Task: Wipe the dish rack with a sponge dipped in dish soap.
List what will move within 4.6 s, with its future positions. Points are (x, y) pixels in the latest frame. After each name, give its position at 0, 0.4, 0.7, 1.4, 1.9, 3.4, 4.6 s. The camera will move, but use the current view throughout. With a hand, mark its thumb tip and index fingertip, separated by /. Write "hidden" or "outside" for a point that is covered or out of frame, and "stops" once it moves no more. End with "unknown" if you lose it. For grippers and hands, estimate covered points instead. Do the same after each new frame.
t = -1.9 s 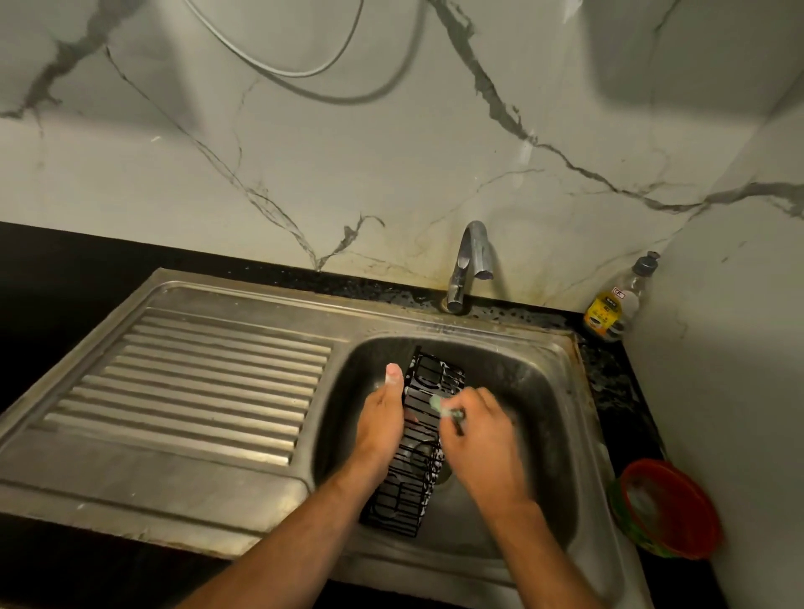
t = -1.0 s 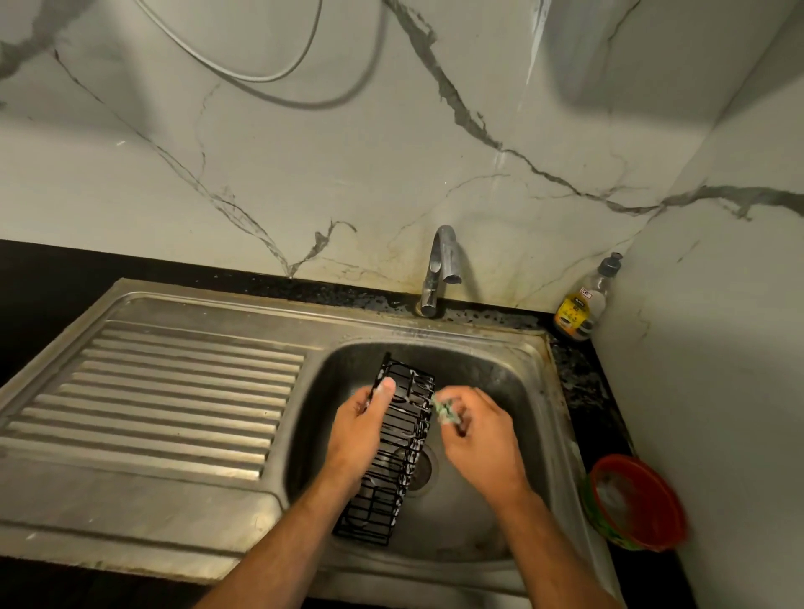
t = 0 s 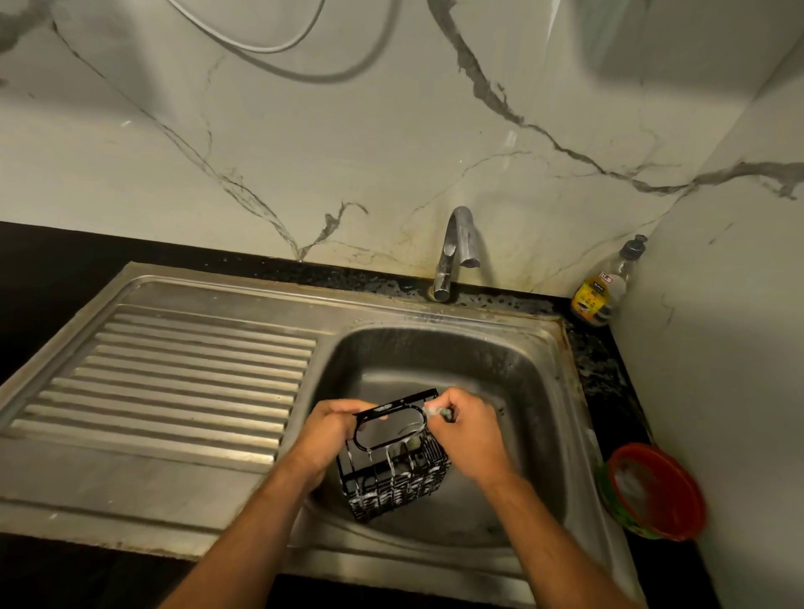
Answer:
black wire dish rack: (393, 458) (389, 452) (389, 442) (379, 435) (368, 419) (363, 424) (376, 442)
small green sponge: (438, 411) (439, 401) (426, 389) (424, 404) (405, 439) (412, 390) (408, 413)
left hand: (357, 434)/(387, 420) (378, 400)/(407, 386) (397, 383)/(401, 409) (383, 376)/(391, 403) (359, 357)/(371, 383) (347, 381)/(329, 398) (379, 406)/(351, 436)
right hand: (432, 415)/(427, 417) (428, 403)/(418, 397) (435, 394)/(423, 386) (437, 415)/(424, 411) (409, 443)/(393, 429) (410, 397)/(410, 387) (408, 414)/(406, 412)

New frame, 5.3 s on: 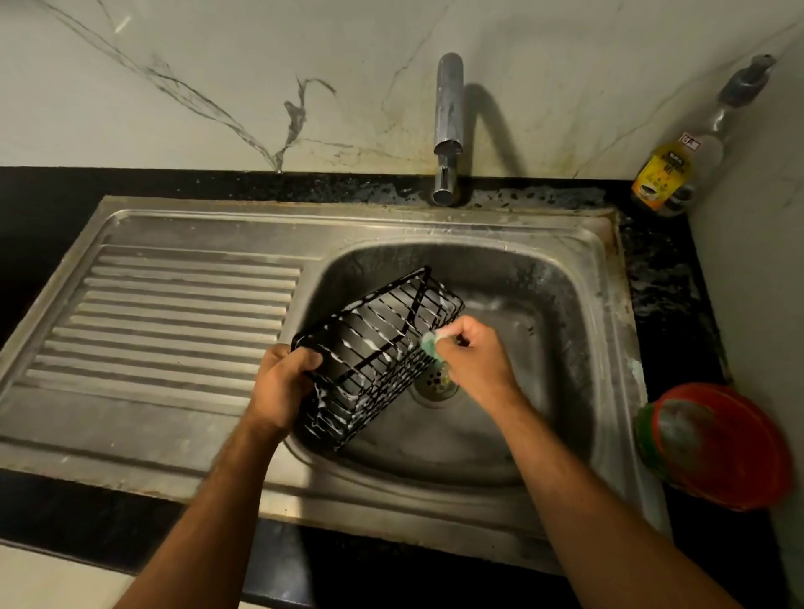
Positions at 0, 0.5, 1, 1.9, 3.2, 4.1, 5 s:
black wire dish rack: (372, 359) (400, 368) (414, 375) (418, 378) (418, 363) (425, 370) (421, 395)
small green sponge: (432, 344) (399, 342) (451, 366) (451, 383) hidden hidden (480, 339)
left hand: (325, 364)/(317, 385) (374, 353)/(357, 381) (425, 409)/(379, 416) (424, 464)/(402, 450) (396, 437)/(378, 432) (389, 443)/(372, 429) (477, 399)/(476, 366)
right hand: (437, 340)/(434, 337) (405, 339)/(392, 329) (453, 363)/(447, 363) (463, 375)/(457, 375) (395, 349)/(397, 343) (456, 382)/(458, 376) (485, 348)/(485, 335)

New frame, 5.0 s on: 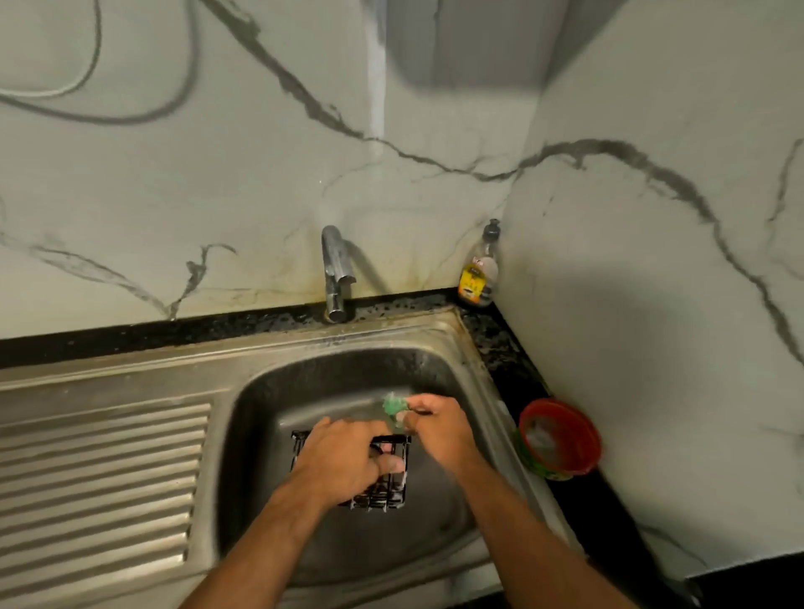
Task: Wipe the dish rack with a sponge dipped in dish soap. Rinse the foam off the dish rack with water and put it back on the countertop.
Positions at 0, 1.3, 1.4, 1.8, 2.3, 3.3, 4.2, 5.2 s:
black wire dish rack: (362, 472) (408, 454) (399, 452) (359, 447) (329, 436) (324, 416) (343, 394) (375, 386)
small green sponge: (396, 408) (540, 437) (538, 435) (541, 434) stops
chrome faucet lever: (334, 299) (334, 299) (334, 299) (334, 299) (334, 299) (324, 312) stops
left hand: (407, 456)/(398, 433) (450, 412)/(433, 424) (441, 409)/(425, 421) (398, 397)/(383, 411) (355, 383)/(340, 406) (351, 362)/(336, 379) (309, 332)/(315, 360) (356, 337)/(371, 334)
right hand: (400, 420)/(397, 410) (564, 424)/(561, 430) (557, 426)/(555, 427) (489, 388)/(480, 386) (370, 360)/(364, 350) (344, 328)/(333, 321) (372, 355)/(371, 329) (416, 363)/(413, 345)

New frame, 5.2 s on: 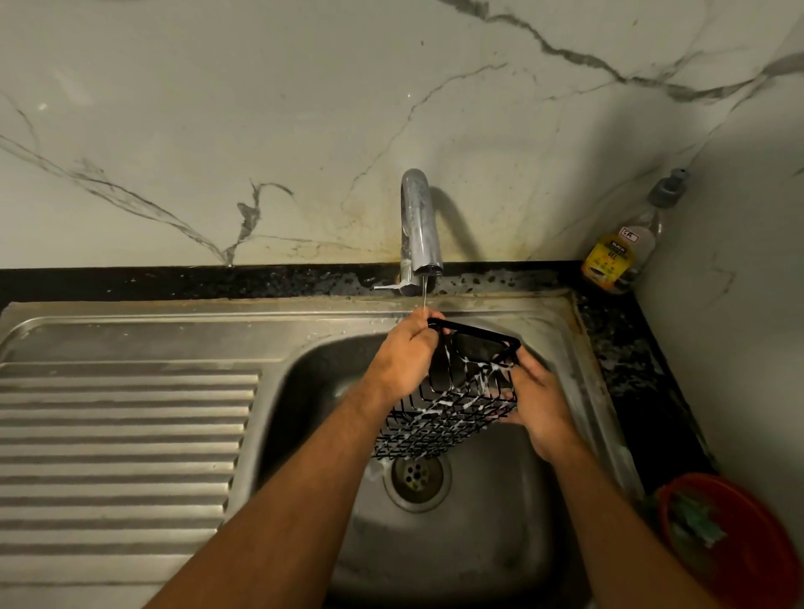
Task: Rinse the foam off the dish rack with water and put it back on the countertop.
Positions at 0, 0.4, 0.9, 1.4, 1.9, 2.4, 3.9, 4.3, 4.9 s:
black wire dish rack: (448, 393) (415, 402) (391, 412) (387, 420) (389, 412) (393, 404) (400, 389) (392, 387) (401, 400)
left hand: (432, 328)/(453, 331) (374, 353)/(389, 347) (330, 384)/(343, 374) (329, 400)/(337, 390) (383, 359)/(396, 343) (366, 346)/(390, 339) (341, 301)/(357, 343) (326, 308)/(337, 335) (333, 322)/(349, 342)
right hand: (507, 367)/(505, 340) (464, 356)/(461, 329) (428, 363)/(432, 326) (423, 373)/(427, 329) (398, 372)/(411, 329) (424, 349)/(421, 328) (416, 348)/(415, 316) (418, 342)/(416, 312) (386, 355)/(387, 318)

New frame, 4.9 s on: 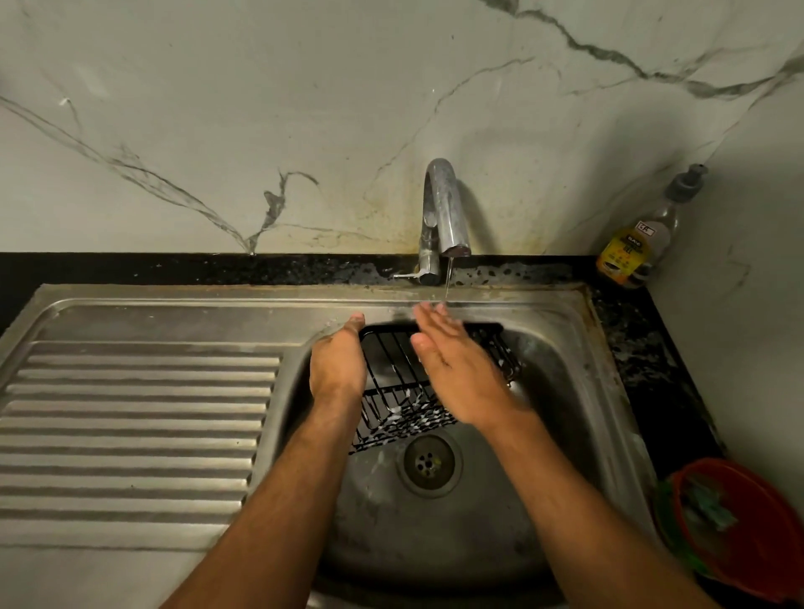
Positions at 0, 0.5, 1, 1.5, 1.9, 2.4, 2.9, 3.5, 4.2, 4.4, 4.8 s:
black wire dish rack: (421, 383) (428, 384) (429, 392) (455, 370) (437, 371) (405, 367) (446, 360) (435, 367) (459, 383) (432, 384) (435, 388)
left hand: (358, 304)/(370, 327) (351, 319)/(370, 331) (355, 317)/(369, 333) (467, 281)/(463, 278) (386, 283)/(404, 302) (336, 300)/(352, 308) (464, 297)/(467, 275) (484, 324)/(476, 284) (436, 330)/(425, 302) (501, 345)/(496, 304) (481, 338)/(478, 318)
right hand: (409, 336)/(409, 303) (388, 352)/(389, 311) (383, 350)/(380, 313) (514, 316)/(501, 326) (498, 309)/(478, 320) (448, 288)/(429, 281) (493, 294)/(480, 312) (510, 322)/(508, 334) (540, 340)/(531, 352) (528, 343)/(514, 352) (526, 349)/(514, 355)

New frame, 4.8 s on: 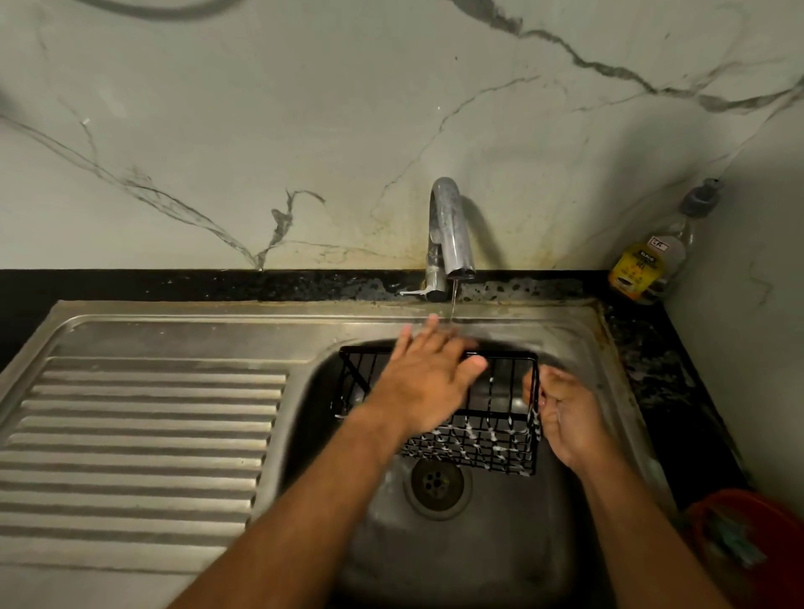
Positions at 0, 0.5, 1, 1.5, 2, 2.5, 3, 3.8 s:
black wire dish rack: (442, 408) (472, 404) (482, 409) (467, 406) (457, 409) (451, 390) (425, 410) (424, 408)
left hand: (489, 359)/(486, 336) (443, 330)/(433, 342) (472, 336)/(457, 334) (503, 365)/(486, 300) (439, 323)/(440, 304) (396, 312)/(415, 325) (399, 308)/(419, 313) (397, 297)/(409, 307)
right hand: (536, 369)/(523, 376) (562, 343)/(533, 366) (489, 338)/(500, 379) (518, 356)/(503, 384) (512, 368)/(495, 396) (521, 322)/(482, 331) (447, 322)/(438, 311) (430, 340)/(439, 313)

